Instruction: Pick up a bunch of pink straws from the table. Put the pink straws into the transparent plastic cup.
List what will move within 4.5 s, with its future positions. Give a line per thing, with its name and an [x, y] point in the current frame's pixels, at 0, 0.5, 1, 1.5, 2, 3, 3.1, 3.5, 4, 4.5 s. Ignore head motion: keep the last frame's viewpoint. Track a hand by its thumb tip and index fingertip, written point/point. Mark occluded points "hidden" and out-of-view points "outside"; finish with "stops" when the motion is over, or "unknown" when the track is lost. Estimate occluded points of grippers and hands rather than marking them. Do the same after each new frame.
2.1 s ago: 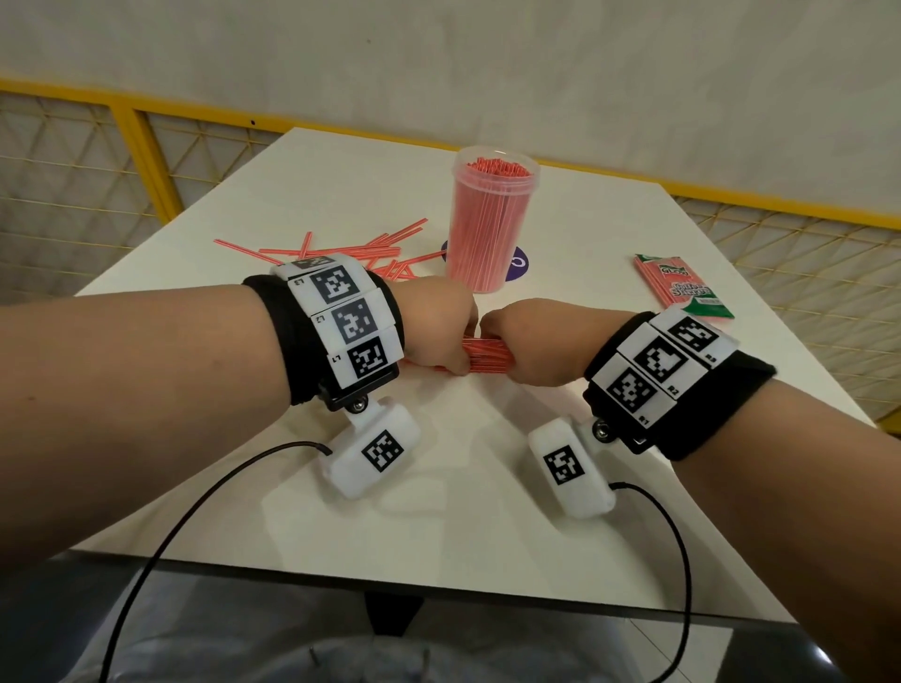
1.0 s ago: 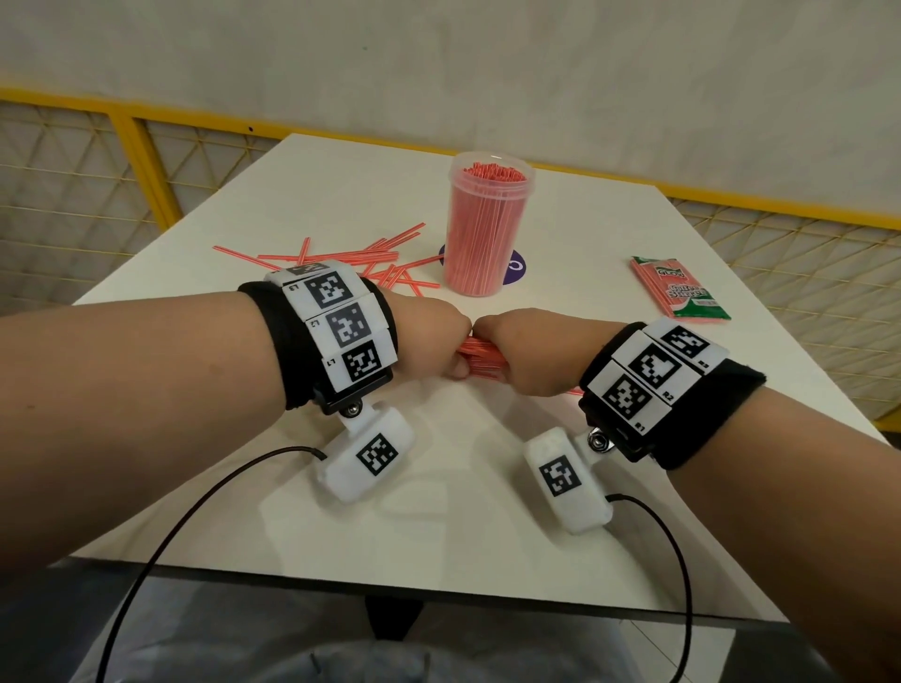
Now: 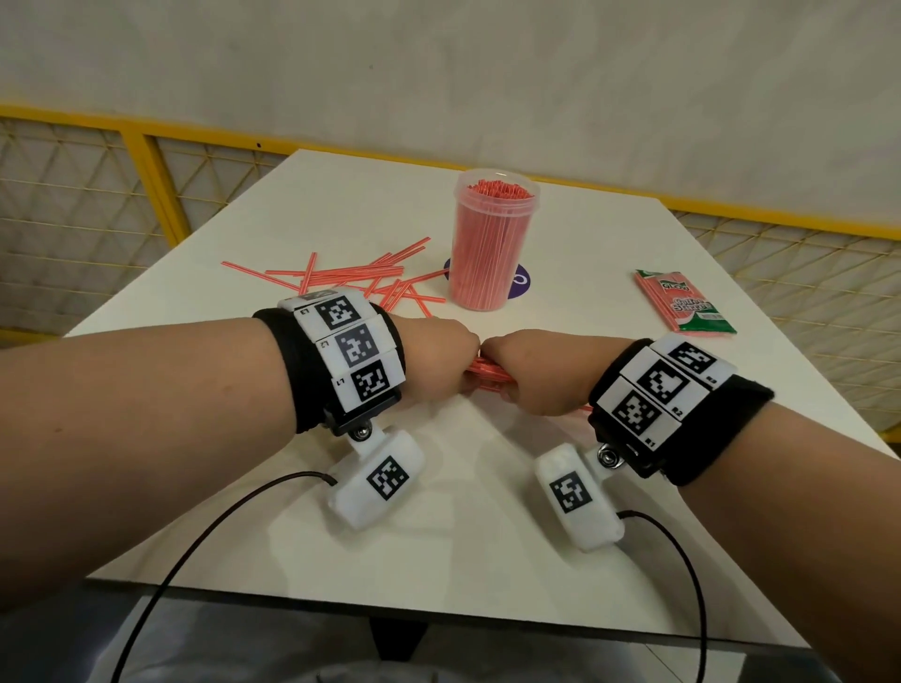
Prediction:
bunch of pink straws: [487, 370] [477, 309] [480, 263] [505, 239] [508, 277] [526, 222] [515, 197] [499, 133] [484, 147] [447, 136]
left hand: [472, 382]/[462, 373] [457, 323]/[456, 289] [453, 223]/[460, 171] [499, 172]/[547, 100] [478, 233]/[546, 164] [490, 229]/[461, 239] [506, 215]/[476, 231] [524, 133]/[527, 172] [502, 144]/[508, 168] [465, 125]/[470, 144]
right hand: [500, 384]/[483, 376] [507, 339]/[492, 336] [466, 289]/[452, 285] [474, 239]/[470, 224] [477, 256]/[476, 251] [528, 152]/[483, 191] [515, 123]/[470, 163] [484, 53]/[466, 90] [514, 110]/[529, 79] [565, 89]/[575, 69]

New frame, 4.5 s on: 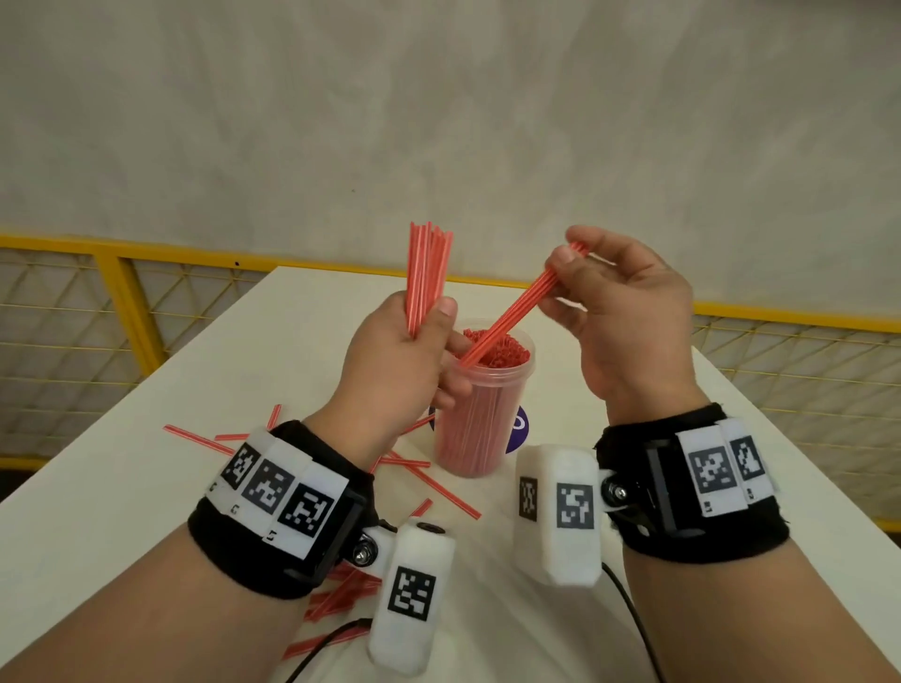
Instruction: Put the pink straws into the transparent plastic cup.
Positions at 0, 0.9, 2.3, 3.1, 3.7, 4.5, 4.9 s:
bunch of pink straws: [425, 303] [425, 309] [449, 311] [414, 309] [413, 307] [441, 318] [455, 320]
left hand: [446, 292]/[452, 309] [454, 303]/[453, 312] [478, 303]/[483, 320] [438, 295]/[447, 315] [437, 294]/[445, 315] [470, 302]/[471, 325] [496, 322]/[490, 328]
right hand: [556, 252]/[566, 234] [490, 343]/[489, 352] [508, 280]/[513, 241] [565, 265]/[573, 235] [494, 339]/[483, 303] [507, 281]/[514, 252] [483, 287]/[492, 255]

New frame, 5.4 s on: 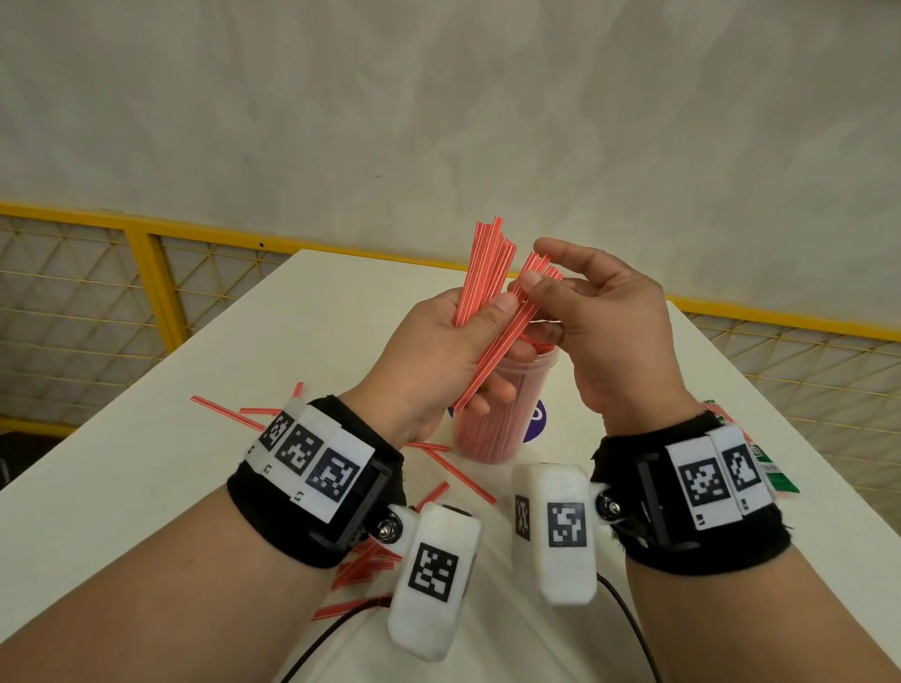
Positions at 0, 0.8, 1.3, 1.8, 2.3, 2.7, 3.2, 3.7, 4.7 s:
bunch of pink straws: [479, 300] [440, 292] [442, 291] [463, 299] [485, 304] [480, 298] [476, 294] [445, 289] [447, 294]
left hand: [509, 286]/[520, 303] [465, 280]/[471, 293] [466, 281]/[474, 295] [500, 291]/[504, 317] [520, 303]/[524, 325] [515, 297]/[519, 315] [505, 285]/[511, 311] [468, 276]/[483, 304] [471, 278]/[486, 308]
right hand: [524, 274]/[534, 244] [583, 251]/[609, 214] [519, 322]/[506, 327] [536, 260]/[538, 244] [521, 275]/[536, 242] [521, 273]/[531, 245] [531, 262]/[541, 233] [585, 255]/[609, 222] [499, 327]/[488, 316]

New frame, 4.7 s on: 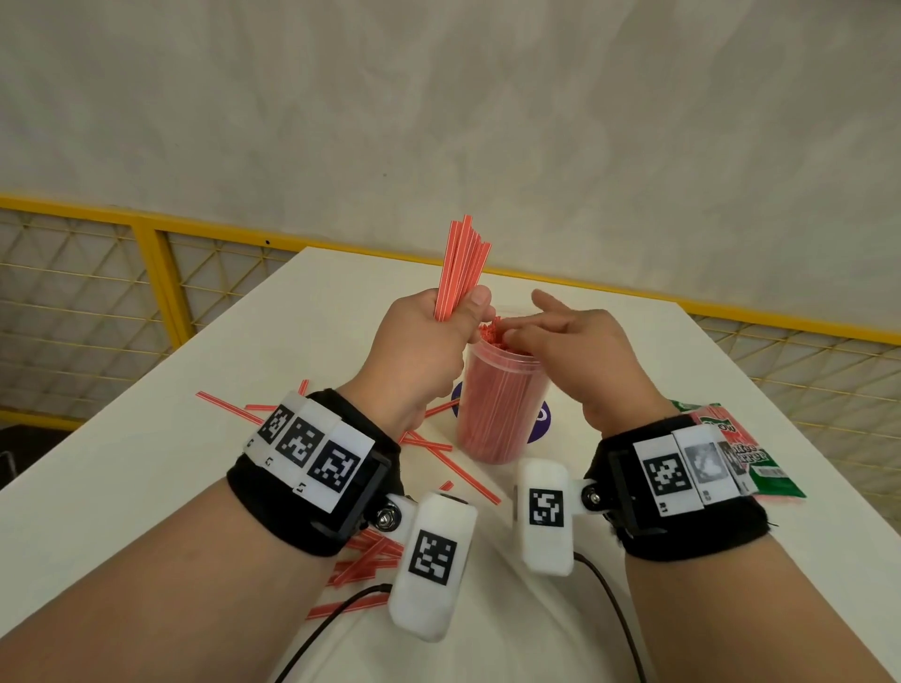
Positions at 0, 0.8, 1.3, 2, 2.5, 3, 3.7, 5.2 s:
bunch of pink straws: [453, 293] [462, 290] [490, 294] [448, 287] [453, 288] [453, 290] [491, 298] [491, 294]
left hand: [478, 277]/[493, 307] [482, 280]/[498, 302] [517, 294]/[523, 315] [469, 274]/[487, 297] [473, 276]/[495, 301] [472, 277]/[495, 306] [520, 301]/[530, 327] [511, 291]/[532, 330]
right hand: [505, 327]/[494, 315] [530, 285]/[543, 261] [523, 271]/[541, 237] [612, 239]/[638, 211] [557, 270]/[560, 236] [518, 313]/[520, 298] [530, 268]/[542, 238] [548, 259]/[560, 228]

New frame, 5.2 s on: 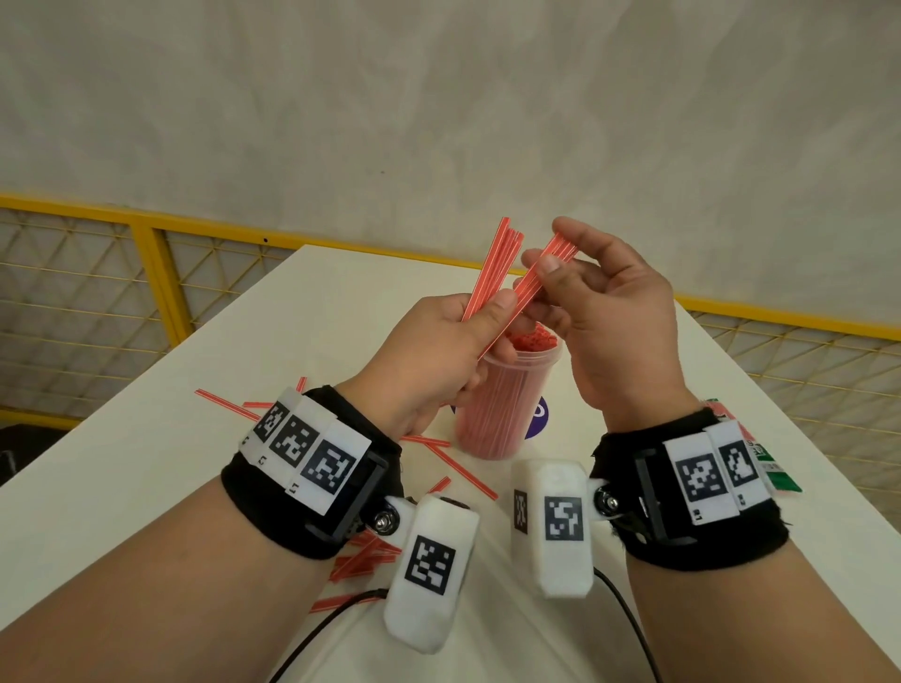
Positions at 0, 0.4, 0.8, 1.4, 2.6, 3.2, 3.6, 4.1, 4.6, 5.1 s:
bunch of pink straws: [487, 290] [449, 285] [454, 288] [457, 289] [443, 287] [451, 292] [463, 281] [509, 309] [536, 286] [580, 286]
left hand: [508, 287]/[528, 326] [470, 274]/[495, 312] [472, 275]/[497, 317] [478, 277]/[499, 312] [460, 274]/[492, 313] [479, 270]/[498, 317] [453, 257]/[499, 319] [496, 269]/[529, 370] [458, 249]/[481, 303] [534, 366]/[524, 331]
right hand: [544, 255]/[556, 223] [626, 240]/[652, 215] [562, 266]/[571, 238] [525, 319]/[519, 293] [630, 238]/[644, 208] [515, 325]/[497, 311] [540, 280]/[536, 270] [523, 261]/[514, 237] [576, 239]/[584, 221] [629, 244]/[638, 229]

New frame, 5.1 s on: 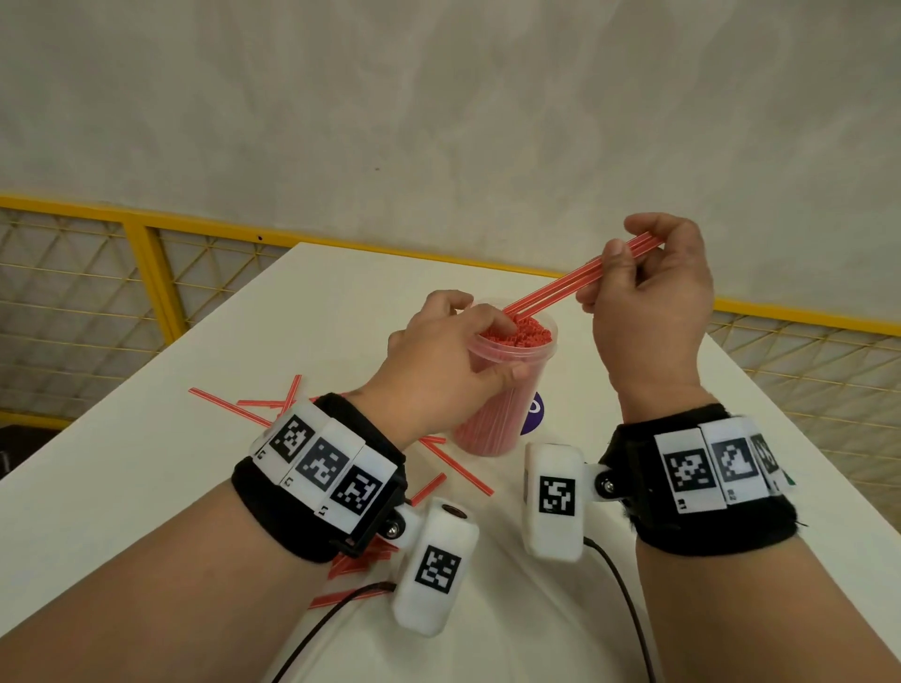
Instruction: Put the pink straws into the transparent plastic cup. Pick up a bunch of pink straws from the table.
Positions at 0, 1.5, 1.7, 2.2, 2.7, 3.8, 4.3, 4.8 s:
loose pile of pink straws: [362, 555] [362, 555] [362, 555] [324, 489] [318, 517] [323, 522] [316, 533] [326, 539]
left hand: [529, 362]/[518, 327] [437, 303]/[456, 273] [387, 359]/[411, 338] [268, 438]/[299, 401] [311, 500]/[335, 443] [316, 494]/[351, 417] [286, 502]/[328, 470] [285, 489]/[326, 494]
right hand: [622, 239]/[631, 224] [551, 264]/[534, 251] [480, 356]/[446, 355] [405, 461]/[400, 456] [406, 448]/[385, 426] [391, 407]/[399, 409] unknown

